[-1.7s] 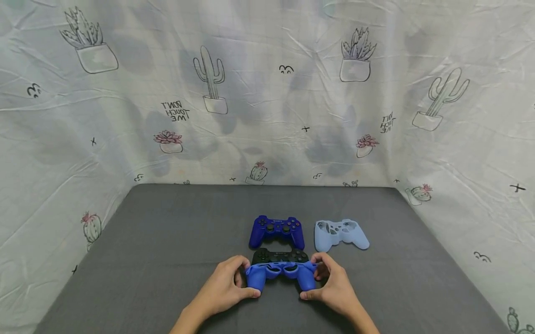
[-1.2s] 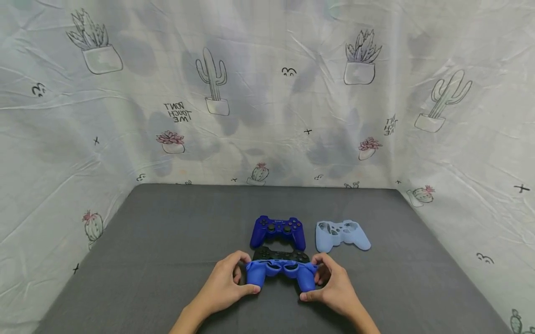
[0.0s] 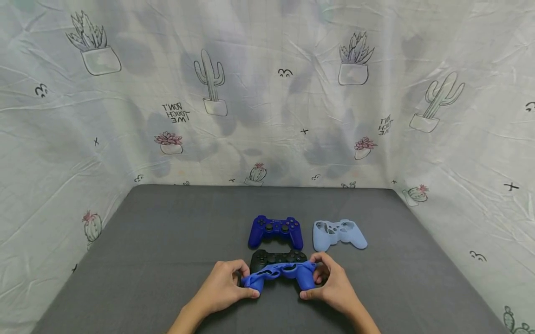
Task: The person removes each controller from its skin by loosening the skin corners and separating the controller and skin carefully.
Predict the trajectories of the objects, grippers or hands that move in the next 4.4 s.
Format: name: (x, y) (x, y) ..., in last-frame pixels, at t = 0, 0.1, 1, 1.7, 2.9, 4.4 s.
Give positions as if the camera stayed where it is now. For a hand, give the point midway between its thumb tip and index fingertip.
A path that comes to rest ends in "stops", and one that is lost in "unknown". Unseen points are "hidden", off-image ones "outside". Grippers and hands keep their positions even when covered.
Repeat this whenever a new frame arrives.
right hand: (302, 282) (303, 281) (303, 281) (303, 284) (301, 285) (304, 293)

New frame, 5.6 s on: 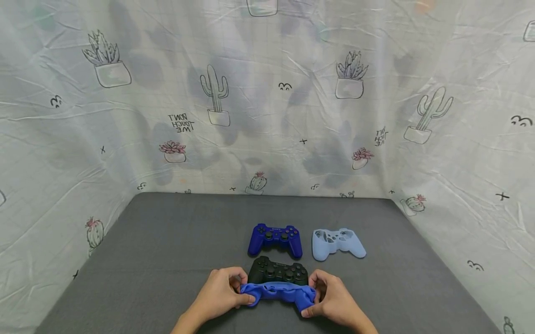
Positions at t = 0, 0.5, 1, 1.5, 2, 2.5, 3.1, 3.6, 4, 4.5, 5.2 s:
left hand: (247, 296) (247, 298) (252, 304) (252, 303) (253, 302) (253, 302) (255, 301) (255, 302) (256, 304) (258, 304) (261, 304)
right hand: (304, 304) (304, 304) (301, 305) (299, 303) (294, 300) (293, 302) (291, 303) (290, 306) (292, 302) stops

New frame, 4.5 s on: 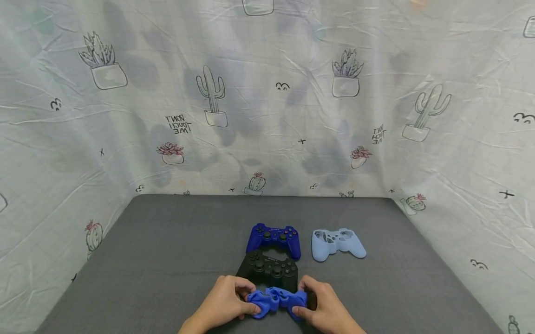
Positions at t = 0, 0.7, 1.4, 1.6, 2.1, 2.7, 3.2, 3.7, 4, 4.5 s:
bright blue silicone controller skin: (277, 298) (280, 301) (283, 291) (282, 290) (280, 292) (278, 282) (282, 285) (281, 286) (284, 289) (283, 291)
left hand: (257, 307) (260, 307) (261, 287) (261, 284) (258, 279) (252, 271) (255, 275) (257, 279) (257, 288) (255, 293)
right hand: (292, 306) (295, 304) (300, 283) (299, 282) (296, 278) (299, 276) (300, 280) (300, 280) (304, 277) (305, 276)

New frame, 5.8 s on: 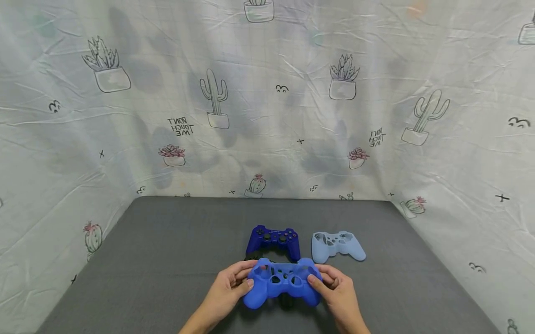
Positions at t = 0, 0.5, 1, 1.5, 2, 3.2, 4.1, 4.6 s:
bright blue silicone controller skin: (284, 279) (281, 276) (292, 272) (318, 273) (337, 276) (353, 279) stops
left hand: (254, 274) (251, 269) (260, 270) (289, 271) (308, 278) (324, 282) stops
right hand: (306, 273) (307, 274) (315, 269) (338, 274) (360, 276) (376, 277) stops

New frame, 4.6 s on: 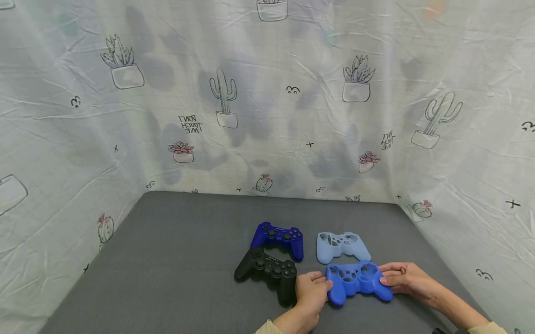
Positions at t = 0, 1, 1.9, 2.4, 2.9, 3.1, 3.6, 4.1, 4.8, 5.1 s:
left hand: (328, 282) (319, 272) (234, 242) (231, 249) (240, 259) (241, 261) (242, 265) stops
right hand: (378, 278) (388, 270) (319, 274) (302, 274) (298, 281) (297, 282) (295, 283) (294, 282) (294, 281) (296, 278)

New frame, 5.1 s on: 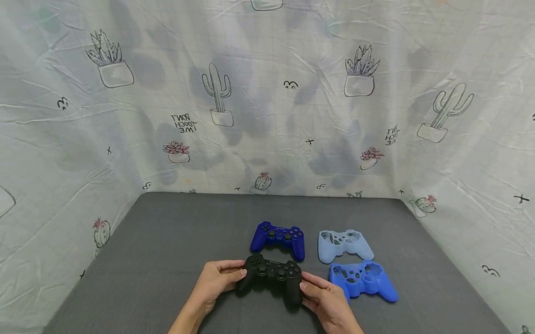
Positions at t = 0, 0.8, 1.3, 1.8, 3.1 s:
black game controller: (273, 273) (280, 274) (287, 275) (287, 276) (284, 279)
left hand: (244, 269) (251, 275) (256, 277) (258, 281) (256, 285)
right hand: (298, 281) (308, 280) (315, 277) (313, 279) (310, 284)

